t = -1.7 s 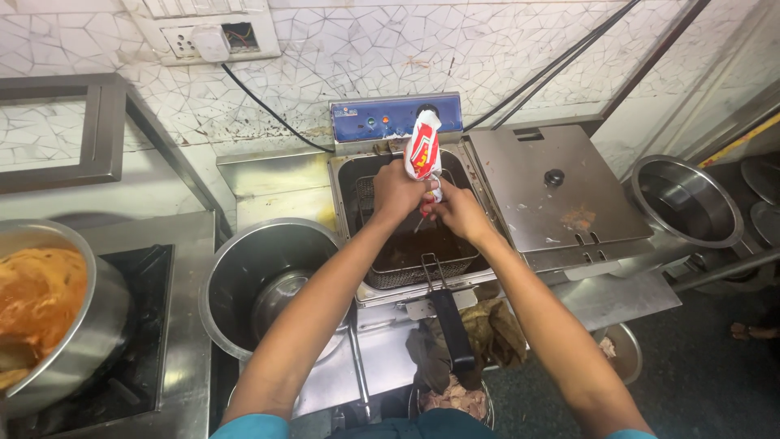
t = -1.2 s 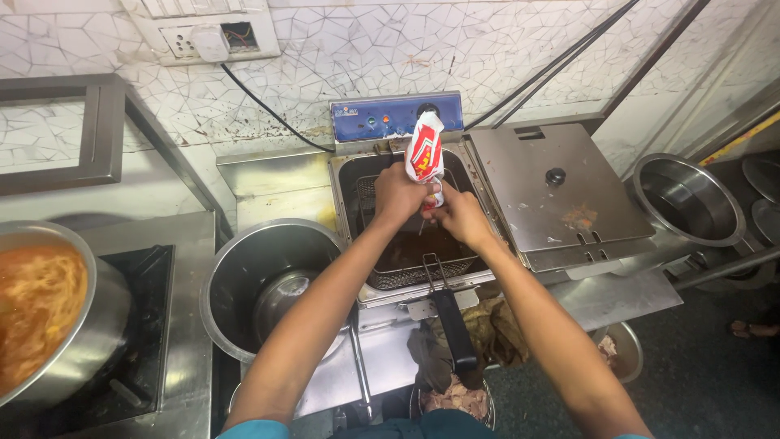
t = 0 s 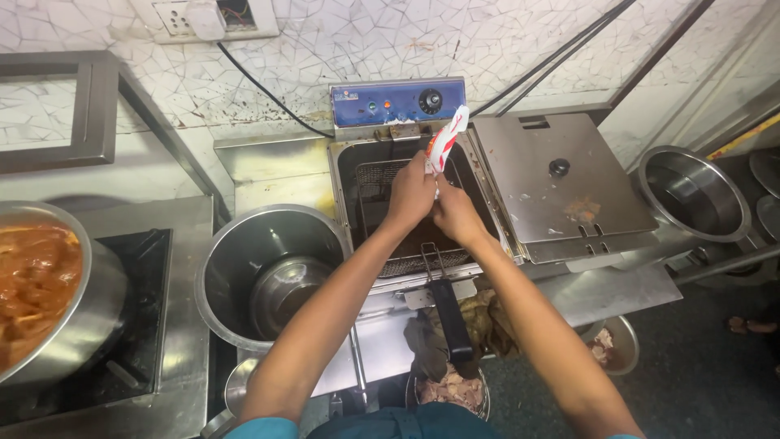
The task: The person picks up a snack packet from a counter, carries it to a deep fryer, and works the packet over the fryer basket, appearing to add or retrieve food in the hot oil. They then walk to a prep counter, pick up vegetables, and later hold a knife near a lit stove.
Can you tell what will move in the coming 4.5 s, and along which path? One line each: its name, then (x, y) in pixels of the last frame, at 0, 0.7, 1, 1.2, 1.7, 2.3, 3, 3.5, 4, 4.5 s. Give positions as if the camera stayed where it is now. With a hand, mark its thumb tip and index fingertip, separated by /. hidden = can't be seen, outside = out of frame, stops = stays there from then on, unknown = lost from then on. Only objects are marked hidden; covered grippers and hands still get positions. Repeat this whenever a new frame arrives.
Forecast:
red and white Ruchi Gold packet: (445, 143) (450, 157) (479, 148) (460, 161) (462, 166) (634, 323) (553, 303) (592, 384) outside outside
left hand: (428, 171)/(431, 160) (428, 183)/(411, 162) (395, 238)/(404, 237) (391, 290)/(403, 293) (386, 334)/(398, 340) (382, 363)/(393, 368) (392, 437)/(403, 438) outside outside outside
right hand: (434, 200)/(435, 176) (437, 204)/(438, 187) (438, 201)/(436, 199) (436, 214)/(440, 210) (438, 227)/(445, 225) (572, 314)/(563, 307) (552, 328)/(539, 325) (579, 406)/(571, 396) outside outside

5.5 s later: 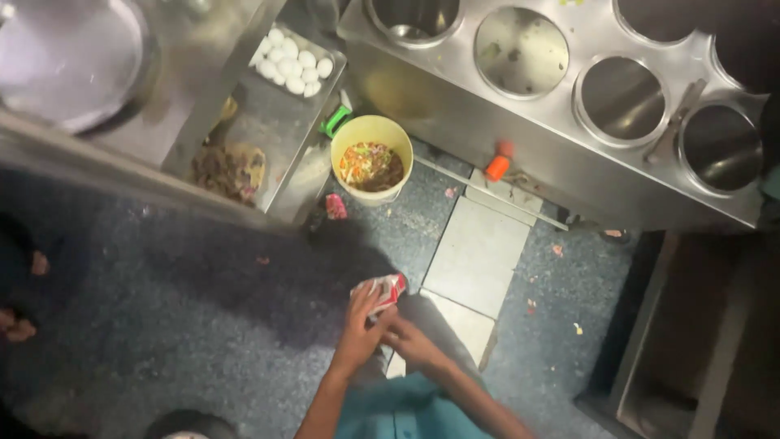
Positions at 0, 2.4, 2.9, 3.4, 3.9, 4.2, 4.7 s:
red and white Ruchi Gold packet: (381, 295) (339, 208) stops

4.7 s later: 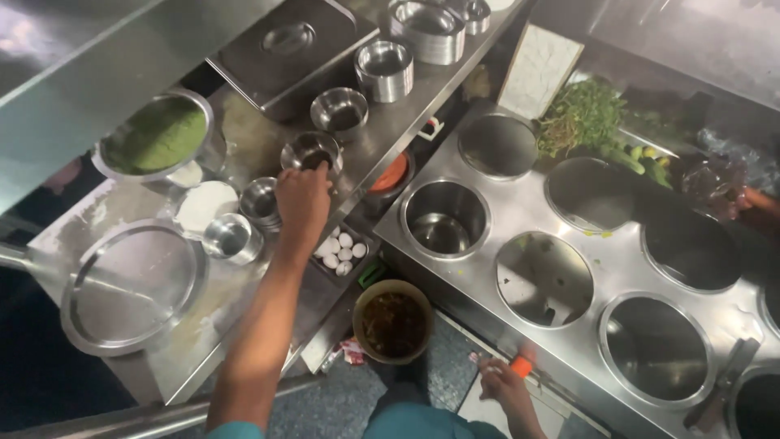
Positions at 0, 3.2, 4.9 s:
left hand: (330, 184)/(329, 165) (503, 339)/(508, 324) (588, 269)/(593, 268)
right hand: (487, 378)/(482, 372) outside (625, 348)/(617, 337)

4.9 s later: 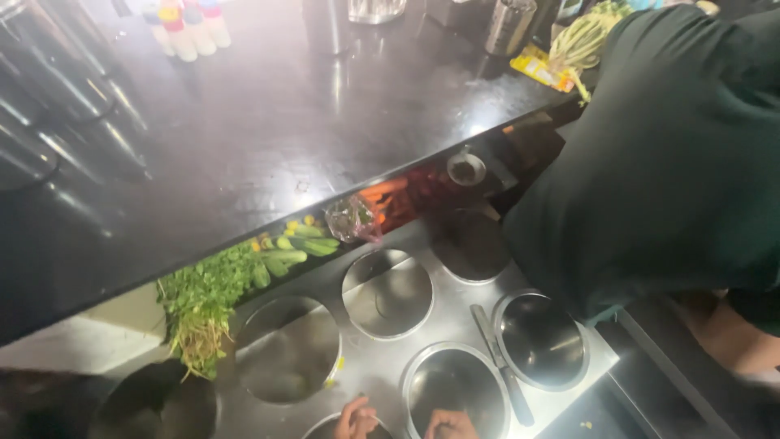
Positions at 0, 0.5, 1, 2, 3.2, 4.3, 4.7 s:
left hand: (363, 402)/(364, 388) (342, 392)/(347, 386) (322, 379)/(326, 377) (286, 269)/(267, 260) (285, 256)/(272, 258) (293, 259)/(278, 244) (286, 260)/(279, 240)
right hand: outside (416, 430)/(398, 436) (403, 410)/(388, 406) (313, 267)/(318, 251) (306, 242)/(316, 233) (313, 247)/(317, 237) (300, 270)/(308, 262)

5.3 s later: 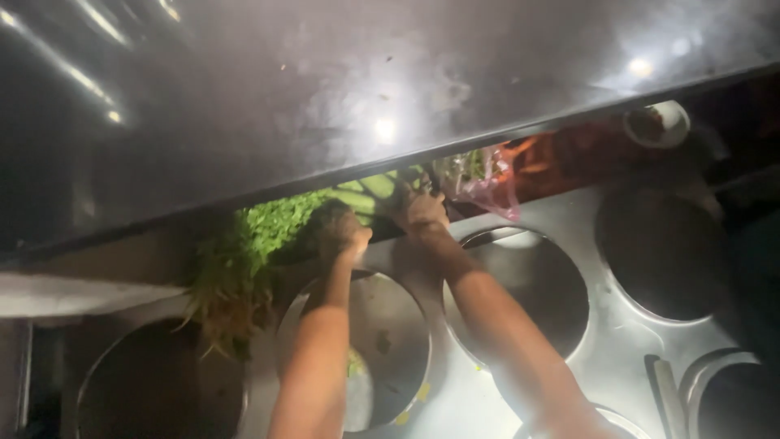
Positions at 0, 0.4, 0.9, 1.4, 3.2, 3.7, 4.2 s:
bunch of green coriander: (250, 259) (250, 259) (254, 258) (241, 295) hidden hidden hidden
long knife with dark brown handle: (669, 400) (669, 400) (669, 400) (669, 400) (604, 394) outside outside
left hand: (362, 232)/(346, 213) (352, 217)/(337, 193) (264, 311)/(220, 271) (273, 377)/(211, 344) outside outside outside
right hand: (387, 212)/(401, 185) (421, 227)/(420, 217) outside outside outside unknown

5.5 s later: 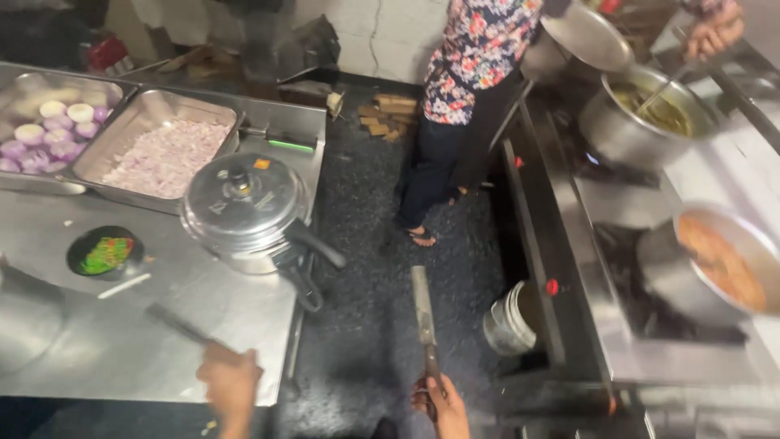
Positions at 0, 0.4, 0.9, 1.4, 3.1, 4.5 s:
long knife with dark brown handle: (427, 332) (463, 247) (408, 129) (322, 50) outside hidden
knife with light wooden handle: (201, 340) (151, 348) (387, 124) (323, 35) outside hidden
left hand: (246, 355)/(214, 348) (249, 355)/(242, 348) (420, 134)/(416, 139) (349, 43)/(347, 54) unknown
right hand: (431, 382)/(423, 376) (473, 288)/(461, 285) (428, 145)/(415, 152) (350, 70)/(341, 77) outside unknown

